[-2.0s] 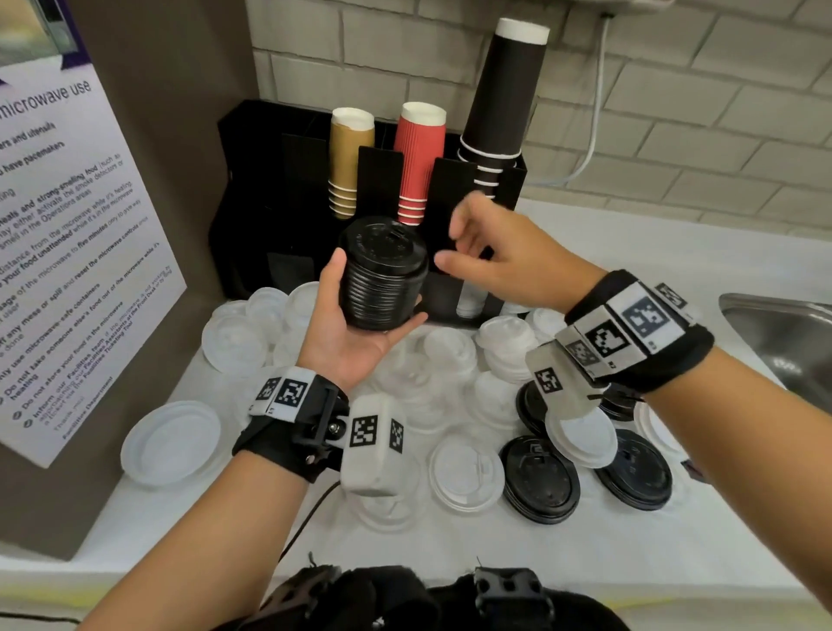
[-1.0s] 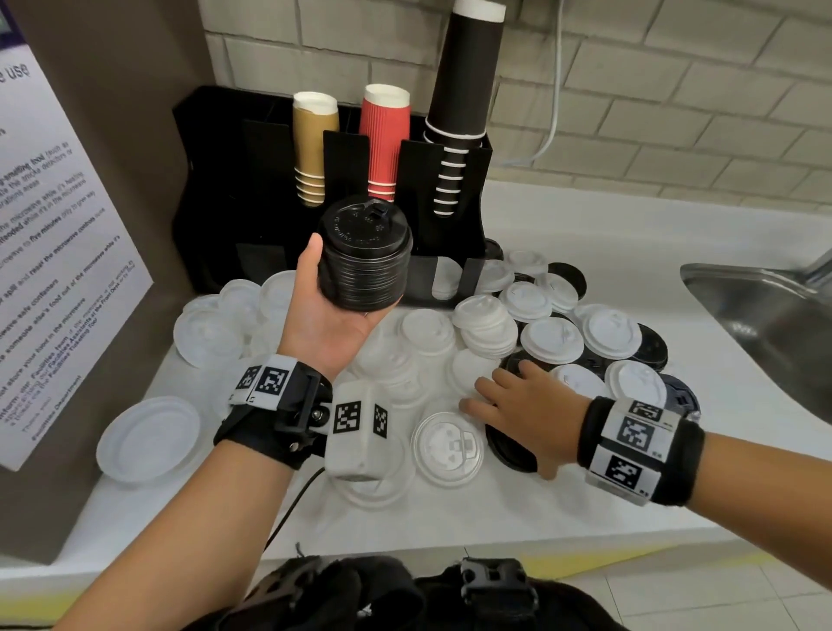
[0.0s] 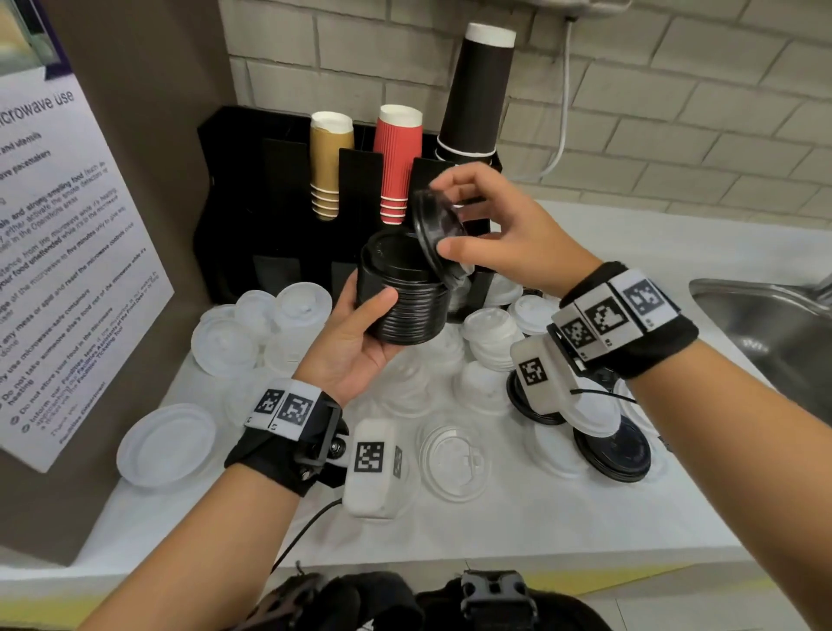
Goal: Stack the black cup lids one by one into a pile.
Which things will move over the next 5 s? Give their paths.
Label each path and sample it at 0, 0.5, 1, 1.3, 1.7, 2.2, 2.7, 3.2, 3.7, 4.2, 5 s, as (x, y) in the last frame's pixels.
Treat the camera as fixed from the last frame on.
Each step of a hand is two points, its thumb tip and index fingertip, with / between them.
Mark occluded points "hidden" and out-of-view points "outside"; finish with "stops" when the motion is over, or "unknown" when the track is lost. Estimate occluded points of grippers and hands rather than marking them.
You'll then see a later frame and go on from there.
stack of black cup lids: (404, 291) (410, 301) (381, 278) (375, 280) (367, 287) (383, 275) (407, 276) (398, 276) (393, 278) (391, 279) (426, 319)
black cup lid: (438, 238) (417, 256) (378, 240) (371, 243) (360, 253) (384, 240) (414, 240) (404, 242) (397, 243) (393, 244) hidden
black cup lid: (530, 399) (530, 399) (530, 399) (530, 399) (530, 399) (530, 399) (538, 395) (532, 393) (521, 383) (498, 360) (462, 276)
small stack of white lids: (493, 332) (493, 332) (493, 332) (487, 331) (472, 328) (445, 339) stops
left hand: (404, 289)/(394, 259) (399, 299)/(399, 267) (367, 280)/(367, 252) (358, 283)/(361, 252) (350, 290)/(353, 260) (366, 278)/(367, 249) (394, 277)/(393, 247) (388, 280)/(384, 250) (383, 279)/(377, 250) (375, 280)/(375, 252) (418, 322)/(414, 279)
right hand: (439, 247)/(436, 196) (414, 269)/(390, 230) (488, 315)/(494, 290) (484, 361)/(494, 296) (477, 364)/(474, 309) (462, 338)/(459, 293) (550, 426)/(502, 364) (549, 416)/(491, 359) (545, 410)/(484, 344) (506, 384)/(479, 330) (446, 300)/(447, 251)

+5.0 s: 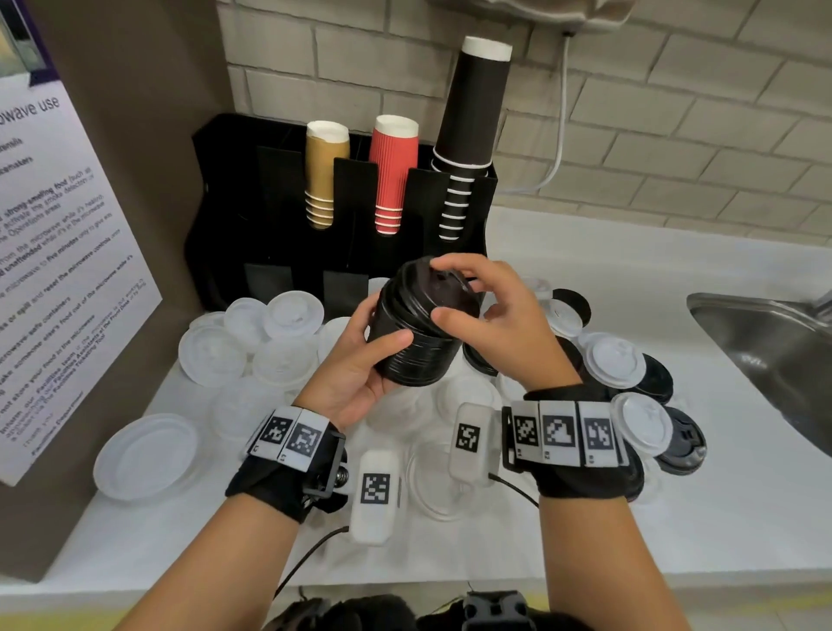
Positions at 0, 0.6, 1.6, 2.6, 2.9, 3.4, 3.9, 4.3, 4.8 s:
stack of black cup lids: (415, 332) (417, 320) (382, 298) (411, 329) (412, 332) (414, 323) (424, 318) (432, 318) (434, 316)
black cup lid: (438, 295) (426, 286) (386, 264) hidden hidden hidden hidden hidden hidden
black cup lid: (480, 359) (480, 359) (488, 335) (430, 294) (428, 297) (423, 292) (435, 287) (443, 286) (443, 284)
black cup lid: (632, 476) (632, 476) (632, 476) (632, 476) (632, 476) (632, 476) (632, 476) (581, 444) (511, 314)
left hand: (406, 335)/(404, 291) (413, 328)/(399, 283) (369, 306)/(361, 271) (401, 342)/(395, 292) (398, 340)/(394, 295) (408, 333)/(393, 289) (405, 326)/(405, 287) (411, 325)/(414, 287) (417, 330)/(409, 282)
right hand: (434, 314)/(436, 264) (446, 280)/(449, 249) (490, 350)/(483, 313) (416, 312)/(412, 271) (413, 321)/(412, 277) (534, 311)/(537, 300) (586, 406)/(594, 398) (569, 463)/(581, 405) (500, 320)/(529, 261)

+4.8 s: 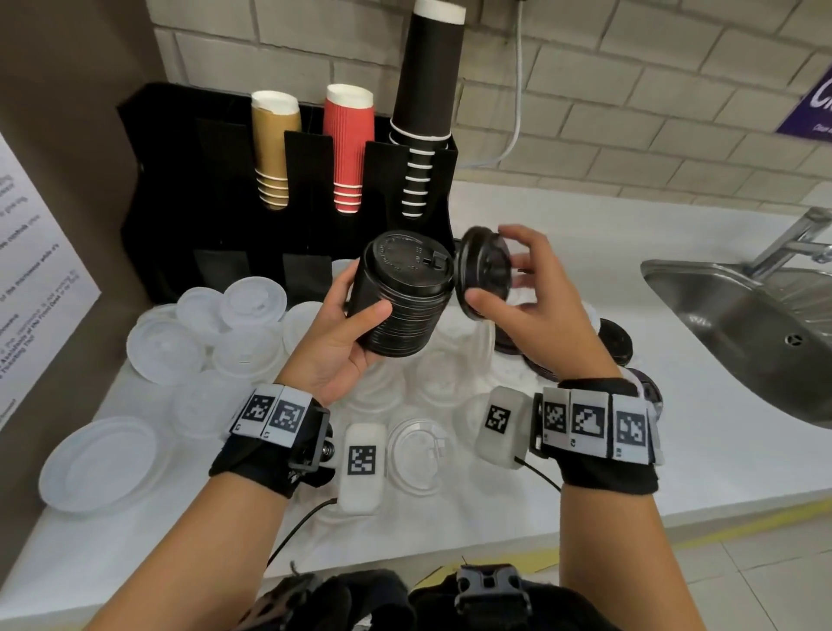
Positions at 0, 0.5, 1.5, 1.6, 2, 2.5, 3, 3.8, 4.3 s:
stack of black cup lids: (402, 294) (409, 308) (377, 290) (380, 290) (378, 290) (389, 287) (406, 304) (389, 296) (385, 292)
black cup lid: (482, 272) (416, 267) (385, 252) (389, 252) (388, 251) (400, 248) hidden hidden hidden
black cup lid: (504, 341) (508, 338) (510, 336) (510, 336) (511, 342) (486, 261) (443, 253) (402, 256) (397, 251)
left hand: (385, 309)/(374, 260) (407, 321)/(396, 272) (356, 304)/(349, 260) (357, 303)/(349, 260) (358, 302)/(348, 261) (367, 301)/(357, 261) (393, 316)/(382, 271) (371, 308)/(359, 269) (361, 307)/(356, 266)
right hand: (468, 293)/(494, 232) (416, 293)/(415, 244) (496, 344)/(522, 297) (497, 344)/(514, 298) (496, 358)/(505, 296) (478, 277)/(502, 220) (426, 282)/(431, 241) (521, 276)/(526, 265) (532, 355)/(546, 329)

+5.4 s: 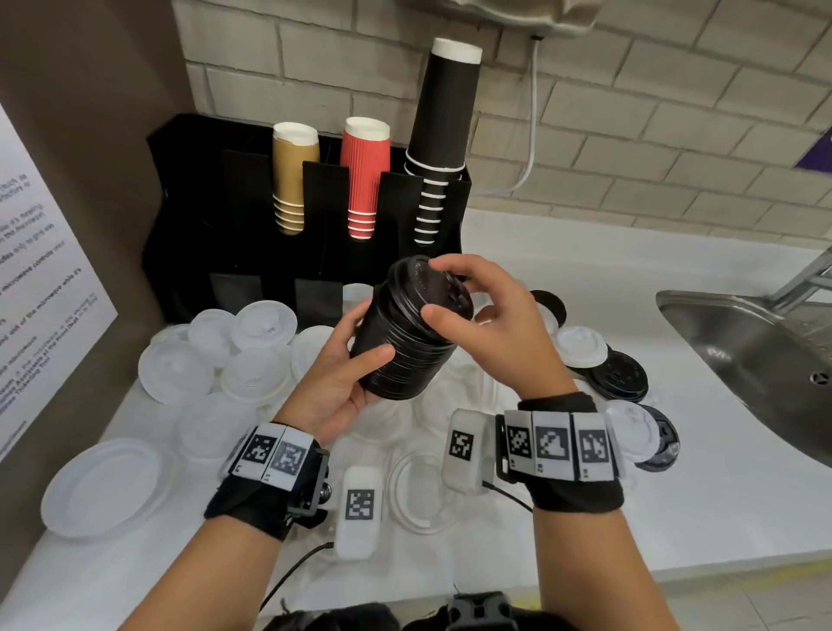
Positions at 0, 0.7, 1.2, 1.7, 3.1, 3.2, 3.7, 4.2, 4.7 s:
stack of black cup lids: (408, 333) (408, 331) (398, 322) (397, 319) (428, 331) (432, 329) (438, 328) (428, 278) (428, 278)
black cup lid: (433, 290) (422, 296) (410, 283) (409, 281) hidden hidden hidden hidden hidden
black cup lid: (660, 438) (660, 438) (642, 429) (630, 424) (475, 290) (471, 292) (470, 290) (455, 243) (463, 248)
black cup lid: (619, 376) (619, 376) (619, 376) (619, 376) (619, 376) (619, 376) (619, 376) (605, 366) (585, 356)
left hand: (394, 347)/(385, 301) (400, 341)/(384, 299) (372, 335)/(371, 293) (371, 334)/(368, 290) (413, 340)/(408, 299) (418, 345)/(412, 300) (419, 339)/(415, 297) (406, 289)/(393, 255) (407, 289)/(397, 255)
right hand: (427, 308)/(432, 266) (496, 282)/(515, 253) (632, 393)/(653, 394) (622, 427)/(635, 401) (468, 294)/(468, 258) (459, 303)/(457, 262) (451, 311)/(462, 251) (620, 354)/(625, 353) (584, 375)/(596, 342)

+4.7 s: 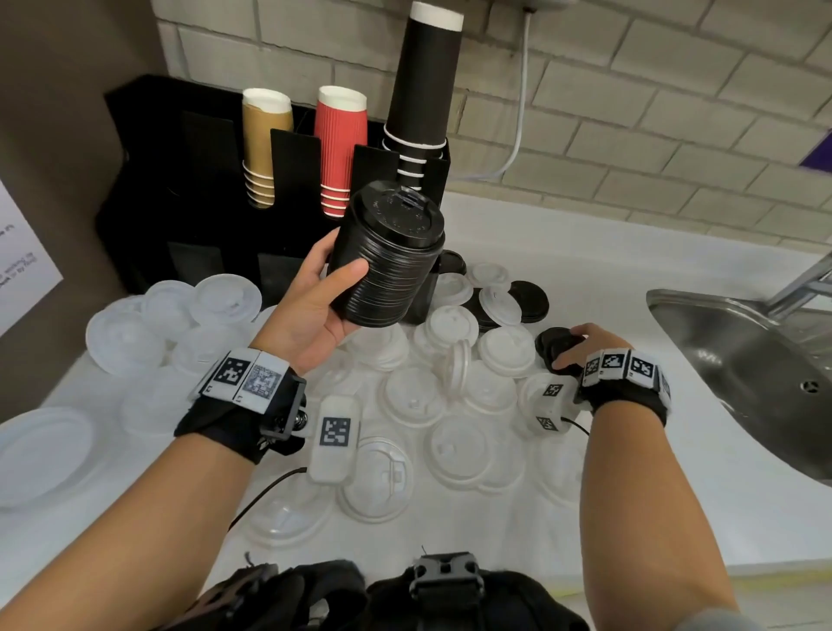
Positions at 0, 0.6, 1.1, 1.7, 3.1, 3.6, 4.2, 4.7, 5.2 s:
stack of black cup lids: (387, 255) (385, 258) (383, 268) (374, 258) (382, 260) (383, 262) (374, 252) (357, 255) (356, 248)
black cup lid: (559, 349) (435, 227) (397, 212) (385, 211) hidden hidden hidden hidden hidden
black cup lid: hidden hidden hidden (560, 339) (409, 206) (399, 205) (388, 203) (372, 207) (371, 200)
left hand: (362, 265)/(358, 229) (364, 265)/(359, 229) (364, 281)/(358, 240) (348, 268)/(345, 233) (358, 268)/(355, 235) (360, 273)/(357, 237) (345, 267)/(344, 231) (327, 269)/(325, 236) (327, 262)/(326, 231)
right hand: (558, 368)/(574, 335) (443, 240)/(451, 191) (402, 235)/(388, 194) (547, 278)/(565, 275) (411, 229)/(431, 176) (407, 231)/(397, 191) (484, 265)/(479, 269) (486, 299)/(500, 305) (459, 305)/(472, 285)

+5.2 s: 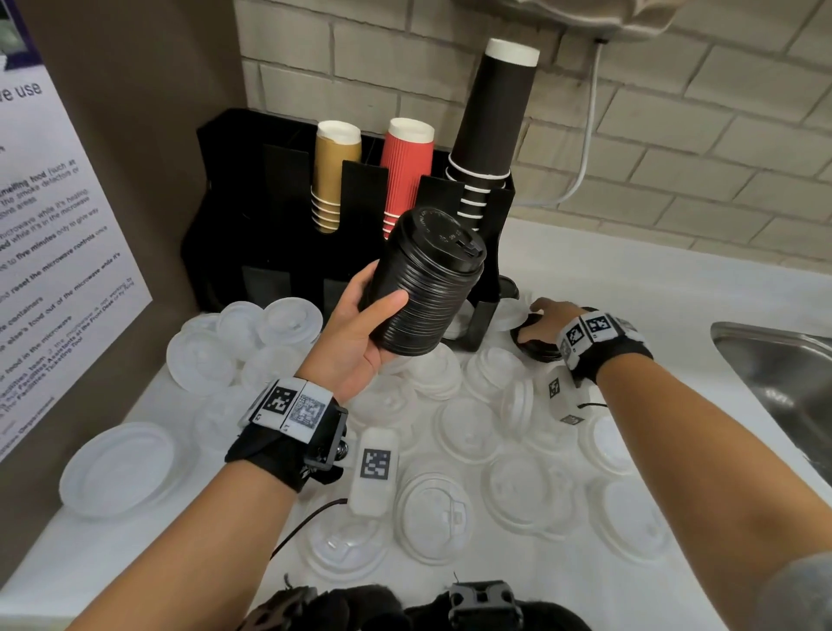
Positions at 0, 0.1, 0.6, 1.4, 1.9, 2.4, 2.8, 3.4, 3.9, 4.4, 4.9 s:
stack of black cup lids: (425, 281) (426, 283) (441, 285) (455, 299) (452, 301) (450, 299) (447, 292) (435, 266) (422, 261) (423, 259) (428, 270)
black cup lid: (537, 338) (548, 332) (511, 247) (488, 258) (484, 258) (479, 248) (477, 243) (458, 219) (448, 215) (447, 214) (450, 227)
black cup lid: hidden hidden hidden hidden hidden hidden hidden hidden (581, 320) (566, 324) (576, 282)
left hand: (400, 296)/(394, 263) (399, 298)/(393, 264) (418, 300)/(413, 265) (431, 310)/(425, 272) (428, 312)/(424, 274) (428, 312)/(423, 272) (425, 304)/(419, 268) (410, 282)/(406, 249) (398, 275)/(394, 243) (397, 273)/(393, 242) (401, 283)/(397, 254)
right hand: (516, 335)/(527, 313) (530, 324)/(536, 301) (513, 259)/(508, 202) (479, 271)/(449, 219) (477, 276)/(441, 228) (468, 298)/(432, 221) (463, 294)/(436, 214) (560, 243)/(559, 242) (573, 330)/(587, 319) (567, 326)/(574, 297) (568, 250)/(585, 256)

